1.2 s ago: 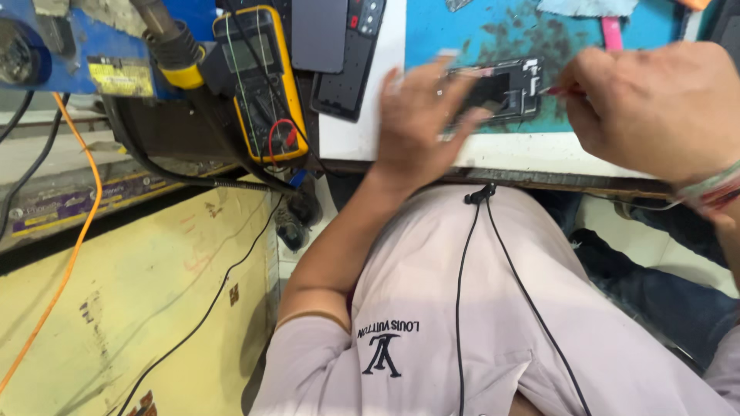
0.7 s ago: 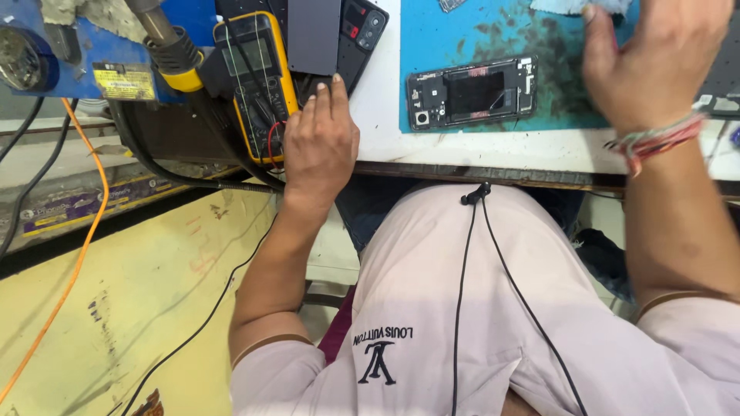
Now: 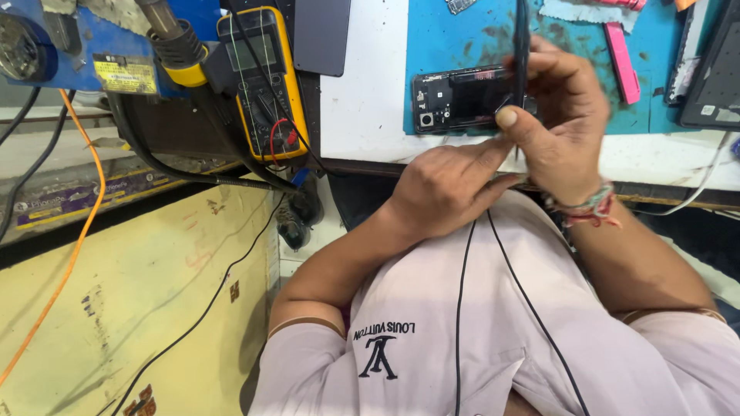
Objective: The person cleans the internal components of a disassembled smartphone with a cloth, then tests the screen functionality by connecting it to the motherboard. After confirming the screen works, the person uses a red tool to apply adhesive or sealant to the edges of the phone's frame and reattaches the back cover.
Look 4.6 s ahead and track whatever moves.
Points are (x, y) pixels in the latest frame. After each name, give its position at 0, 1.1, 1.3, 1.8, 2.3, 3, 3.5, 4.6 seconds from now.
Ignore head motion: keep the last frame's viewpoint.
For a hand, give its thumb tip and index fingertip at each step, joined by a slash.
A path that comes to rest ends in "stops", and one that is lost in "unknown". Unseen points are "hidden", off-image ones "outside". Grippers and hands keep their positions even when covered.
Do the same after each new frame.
smartphone body: (474, 98) hidden hidden (482, 103) (483, 104) (495, 89) (505, 113) (515, 155)
phone back cover with tiger sticker: (521, 69) (466, 99) (467, 99) (483, 100) (483, 100) (492, 108) (502, 130) hidden
left hand: (512, 176)/(502, 141) (427, 152)/(421, 129) (427, 149)/(421, 129) (444, 139)/(437, 75) (444, 140)/(438, 73) (450, 131)/(446, 78) (471, 133)/(461, 96) (494, 172)/(504, 134)
right hand: (493, 116)/(520, 70) (466, 140)/(453, 113) (468, 128)/(449, 110) (532, 126)/(549, 71) (531, 125)/(539, 80) (526, 107)/(538, 78) (547, 129)/(554, 115) (538, 157)/(543, 130)

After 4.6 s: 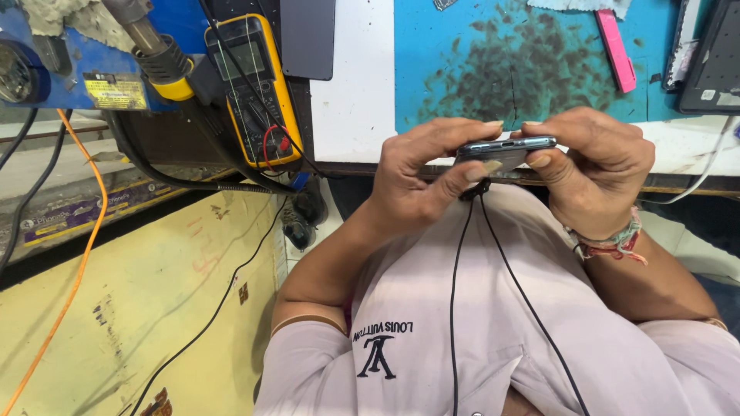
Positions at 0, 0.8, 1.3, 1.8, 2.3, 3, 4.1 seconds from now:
smartphone body: (504, 154) (510, 164) (513, 165) (459, 128) (452, 126) (492, 127) (500, 138)
red rubber band: hidden hidden hidden hidden hidden (579, 37) (512, 136)
left hand: (483, 172)/(492, 133) (484, 180)/(495, 149) (486, 175)/(493, 144) (450, 123)/(456, 113) (442, 118)/(447, 105) (470, 106)/(486, 76) (500, 143)/(508, 121)
right hand: (529, 154)/(533, 126) (537, 162)/(533, 137) (538, 169)/(539, 137) (628, 28)/(636, 20) (628, 21)/(636, 12) (599, 43)/(596, 35) (502, 190)/(486, 84)

